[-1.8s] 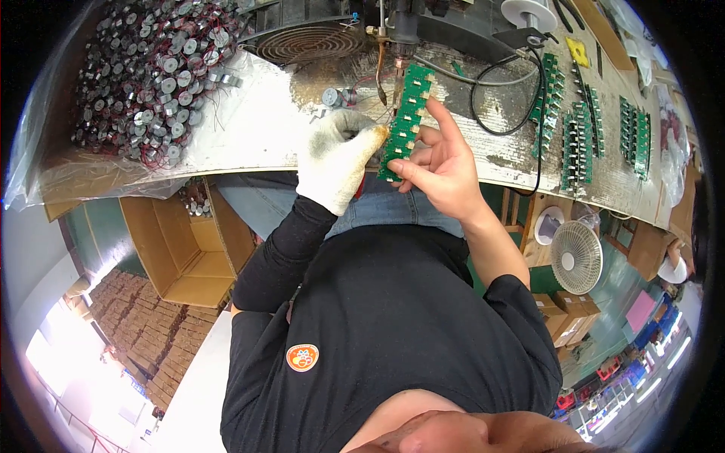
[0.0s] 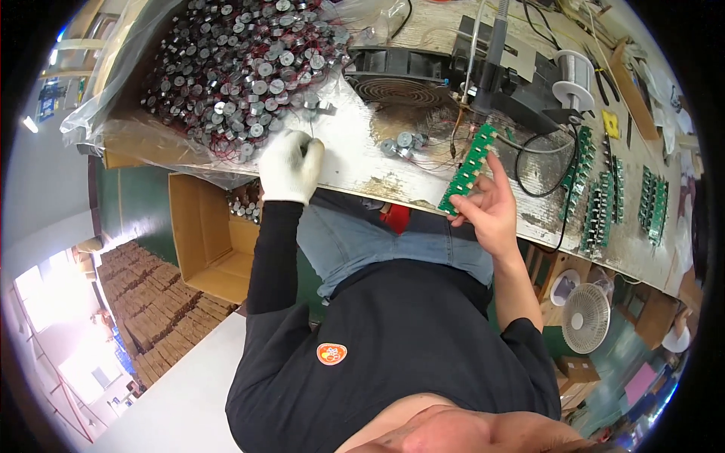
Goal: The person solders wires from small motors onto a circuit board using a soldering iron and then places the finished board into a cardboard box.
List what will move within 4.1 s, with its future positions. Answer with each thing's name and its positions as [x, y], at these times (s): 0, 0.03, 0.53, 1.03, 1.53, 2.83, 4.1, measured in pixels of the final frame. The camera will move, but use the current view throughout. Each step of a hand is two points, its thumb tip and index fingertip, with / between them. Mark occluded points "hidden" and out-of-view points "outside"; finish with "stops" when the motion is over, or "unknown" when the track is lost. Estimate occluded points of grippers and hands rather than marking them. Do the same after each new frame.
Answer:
small silver motor with wires: [310, 102] [310, 118] [353, 154] [373, 161] [391, 164] [397, 145] [398, 145]
left hand: [316, 139]/[308, 145] [319, 145]/[311, 150] [382, 174]/[380, 167] [411, 179]/[412, 170] [434, 182]/[434, 175] [434, 171]/[438, 169] [438, 175]/[437, 173]

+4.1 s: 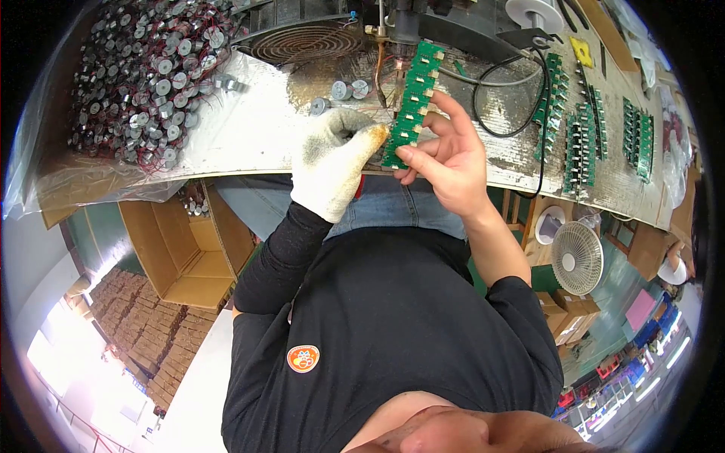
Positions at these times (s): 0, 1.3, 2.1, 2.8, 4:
green circuit board strip: [413, 105] [416, 105] [414, 94] stops
small silver motor with wires: [321, 106] [317, 125] hidden hidden hidden
small silver motor with wires: hidden [204, 87] [320, 124] [319, 116] [318, 116]
left hand: [376, 130]/[375, 128] [239, 117]/[227, 117] [372, 141]/[369, 138] [380, 137]/[378, 135] [372, 129]/[375, 129]
right hand: [406, 152]/[425, 92] [410, 146]/[426, 90] [408, 143]/[427, 84] stops

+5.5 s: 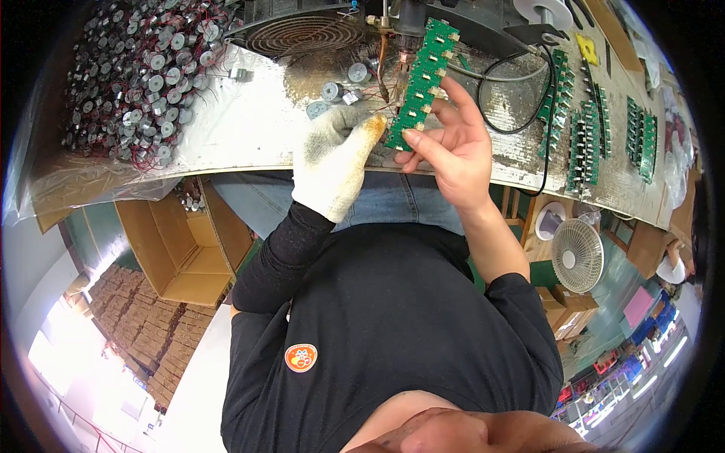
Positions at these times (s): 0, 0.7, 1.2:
left hand: [375, 123]/[379, 122] [374, 125]/[377, 125] [247, 113]/[234, 105]

